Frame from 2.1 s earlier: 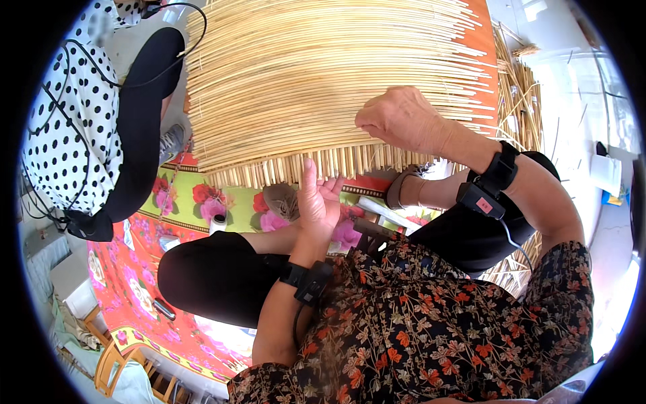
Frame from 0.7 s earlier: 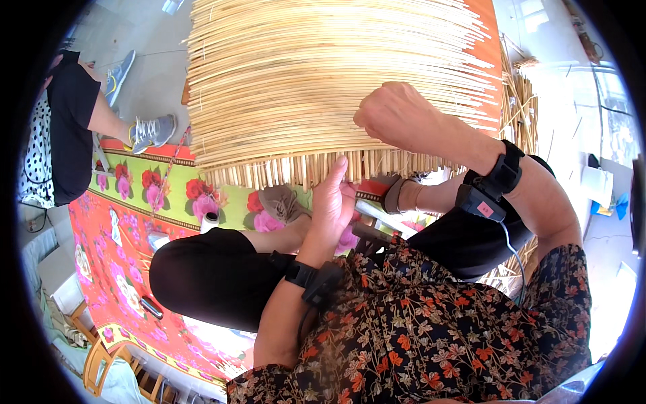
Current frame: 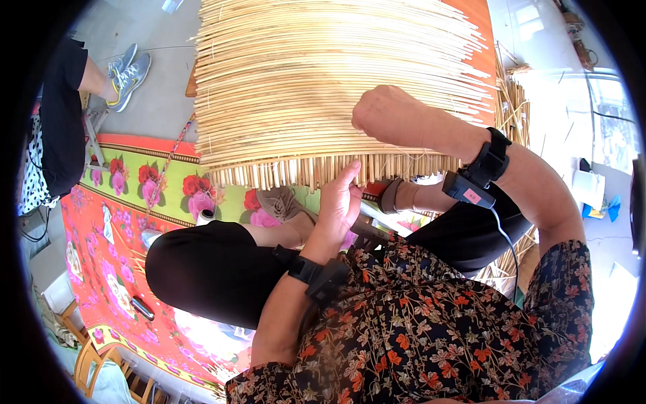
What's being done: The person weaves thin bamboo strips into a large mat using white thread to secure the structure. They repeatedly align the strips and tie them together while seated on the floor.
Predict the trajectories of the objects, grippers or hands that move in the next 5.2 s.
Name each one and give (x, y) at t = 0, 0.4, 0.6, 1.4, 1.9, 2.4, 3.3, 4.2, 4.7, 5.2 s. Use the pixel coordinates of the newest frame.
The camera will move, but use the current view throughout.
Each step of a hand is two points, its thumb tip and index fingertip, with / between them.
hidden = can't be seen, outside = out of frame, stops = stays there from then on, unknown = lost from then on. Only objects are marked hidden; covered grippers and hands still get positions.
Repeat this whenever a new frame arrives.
bamboo strip mat: (336, 73) (337, 71) (338, 72) (347, 64) (351, 62) (376, 69) (377, 73) (379, 76) (386, 72) (386, 72)
needle with white thread: (357, 129) (358, 128) (357, 130) hidden hidden (373, 122) (364, 127) (360, 137) (363, 130) (361, 151)
left hand: (355, 164)/(356, 158) (357, 165)/(357, 159) (357, 164)/(357, 159) (356, 163)/(354, 158) (354, 163)/(350, 155) (357, 156)/(354, 149) (355, 161)/(350, 157) (361, 179)/(360, 173) (356, 187)/(357, 181) (308, 195)/(310, 193)
right hand: (372, 124)/(376, 123) (369, 119)/(372, 119) (368, 123)/(370, 123) (360, 142)/(362, 137) (352, 148)/(352, 140) (373, 184)/(368, 171) (370, 176)/(363, 165) (370, 172)/(364, 161) (362, 161)/(358, 150) (326, 176)/(323, 167)

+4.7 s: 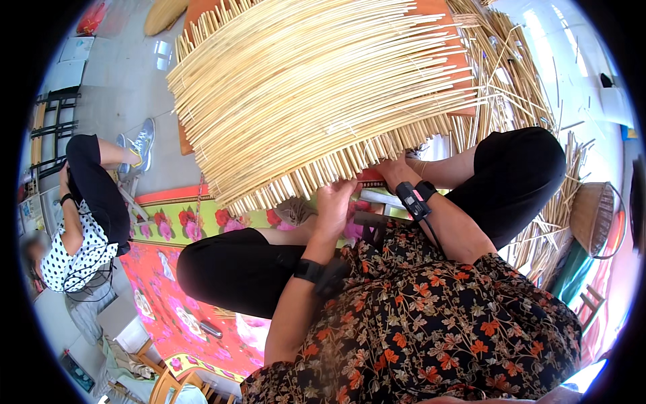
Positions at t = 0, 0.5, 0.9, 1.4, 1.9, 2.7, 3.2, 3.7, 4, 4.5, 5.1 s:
bamboo strip mat: (311, 79) (311, 79) (311, 79) (311, 79) (311, 79) (299, 79) (300, 74) (312, 67) (314, 62) (299, 73) (291, 75)
needle with white thread: (338, 128) (346, 147) (352, 161) (358, 176) (361, 170) hidden hidden hidden hidden hidden hidden
left hand: (353, 182)/(354, 175) (324, 197)/(326, 195) (343, 172)/(346, 171) (356, 183)/(356, 187) (355, 162)/(358, 164) (301, 186)/(293, 143) (309, 176)/(289, 132) (308, 166)/(296, 129) (316, 174)/(298, 126) (311, 175)/(287, 131) (317, 175)/(283, 132)
right hand: (366, 150)/(360, 142) (346, 173)/(341, 165) (375, 146)/(370, 145) (374, 151)/(369, 148) (375, 164)/(372, 161) (338, 173)/(333, 169) (338, 149)/(327, 151) (339, 153)/(334, 156) (346, 144)/(337, 147) (341, 148)/(331, 152) (344, 154)/(336, 158)

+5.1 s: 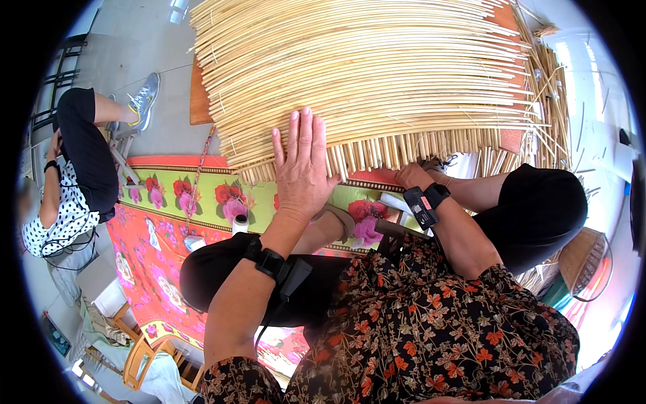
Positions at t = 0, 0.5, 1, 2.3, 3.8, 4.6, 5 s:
bamboo strip mat: (353, 56) (353, 56) (353, 55) (334, 51) (332, 50) (339, 50) (337, 48)
needle with white thread: hidden hidden hidden (337, 141) (334, 132) (338, 117) (343, 121)
left hand: (341, 171)/(316, 116) (344, 171)/(316, 118) (338, 171)/(316, 118) (343, 167)/(324, 117) (338, 143)/(337, 139) (326, 176)/(308, 121) (310, 158)/(311, 122)
right hand: (372, 152)/(361, 153) (370, 155)/(361, 155) (370, 157)/(362, 158) (347, 146)/(349, 138) (307, 93)/(318, 100) (338, 92)/(344, 91) (352, 111)/(357, 108)

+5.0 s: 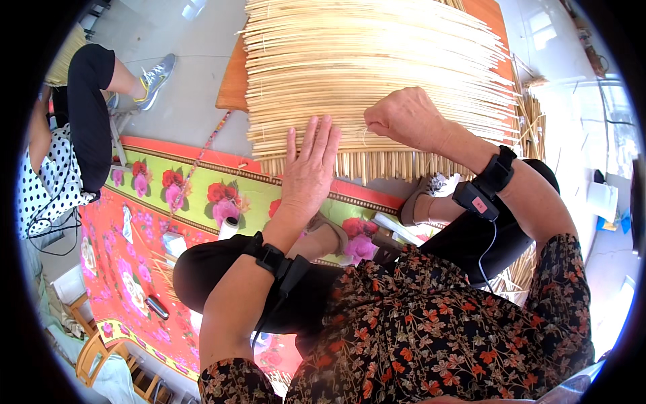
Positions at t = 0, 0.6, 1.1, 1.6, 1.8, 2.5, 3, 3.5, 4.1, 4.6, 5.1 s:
bamboo strip mat: (369, 69) (367, 69) (368, 68) (367, 68) (367, 68) (367, 68) (366, 69) (367, 68) (380, 77) stops
needle with white thread: (366, 130) (364, 131) (363, 131) (362, 131) (362, 131) (361, 129) (357, 135) (364, 132) (370, 129) (357, 144) (349, 139)
right hand: (376, 123)/(381, 121) (371, 121)/(375, 122) (369, 118)/(375, 119) (367, 119)/(372, 120) (368, 118)/(372, 118) (365, 115)/(374, 116) (357, 117)/(364, 114) (343, 135)/(341, 127) (377, 180)/(372, 176) (375, 200)/(370, 199) (379, 195)/(373, 194)

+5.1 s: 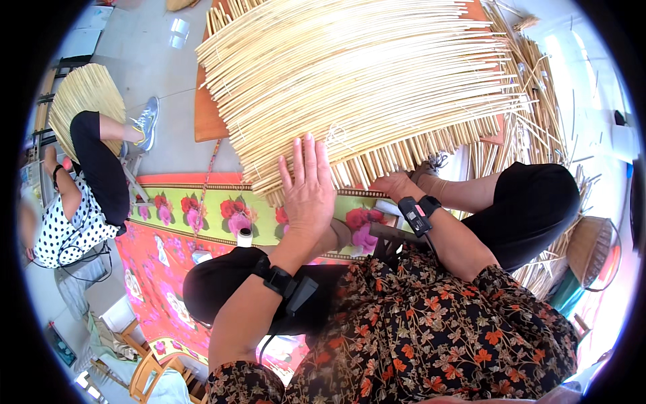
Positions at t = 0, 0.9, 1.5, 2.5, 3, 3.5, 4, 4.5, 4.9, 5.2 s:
needle with white thread: (337, 136) (331, 137) hidden hidden (357, 179) (357, 175) (352, 172) (350, 169) hidden hidden
left hand: (321, 176)/(316, 142) (325, 179)/(316, 144) (341, 172)/(342, 167) (345, 170)/(345, 166) (349, 172)/(351, 173) (350, 170)/(350, 169) (340, 168)/(341, 164) (339, 166)/(339, 161) (343, 167)/(344, 163) (341, 169)/(348, 168)
right hand: (377, 187)/(372, 186) (372, 186)/(368, 180) (360, 154)/(349, 154) (365, 157)/(361, 151) (363, 170)/(361, 170) (361, 167)/(358, 168) (363, 159)/(360, 158) (354, 163)/(352, 161) (352, 156)/(348, 153) (352, 159)/(348, 154)

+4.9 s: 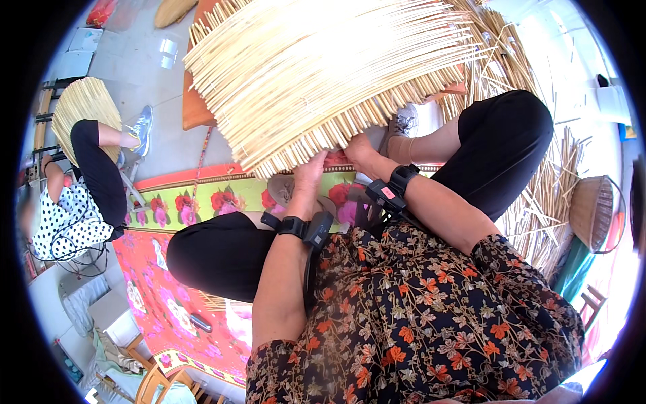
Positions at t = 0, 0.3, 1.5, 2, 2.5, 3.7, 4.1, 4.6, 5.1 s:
bamboo strip mat: (323, 48) (320, 54) (305, 57) (306, 58) (293, 63) (299, 63) (299, 61) (297, 58) (302, 62)
left hand: (325, 149)/(327, 147) (323, 150)/(330, 149) (282, 162)/(278, 139) (308, 182)/(308, 162) (268, 171)/(259, 159) (266, 175)/(265, 167) (255, 161)/(256, 157) (272, 169)/(263, 150) (275, 166)/(278, 155)
right hand: (333, 138)/(331, 137) (335, 142)/(331, 138) (326, 155)/(322, 151) (330, 144)/(318, 146) (329, 143)/(314, 146) stops

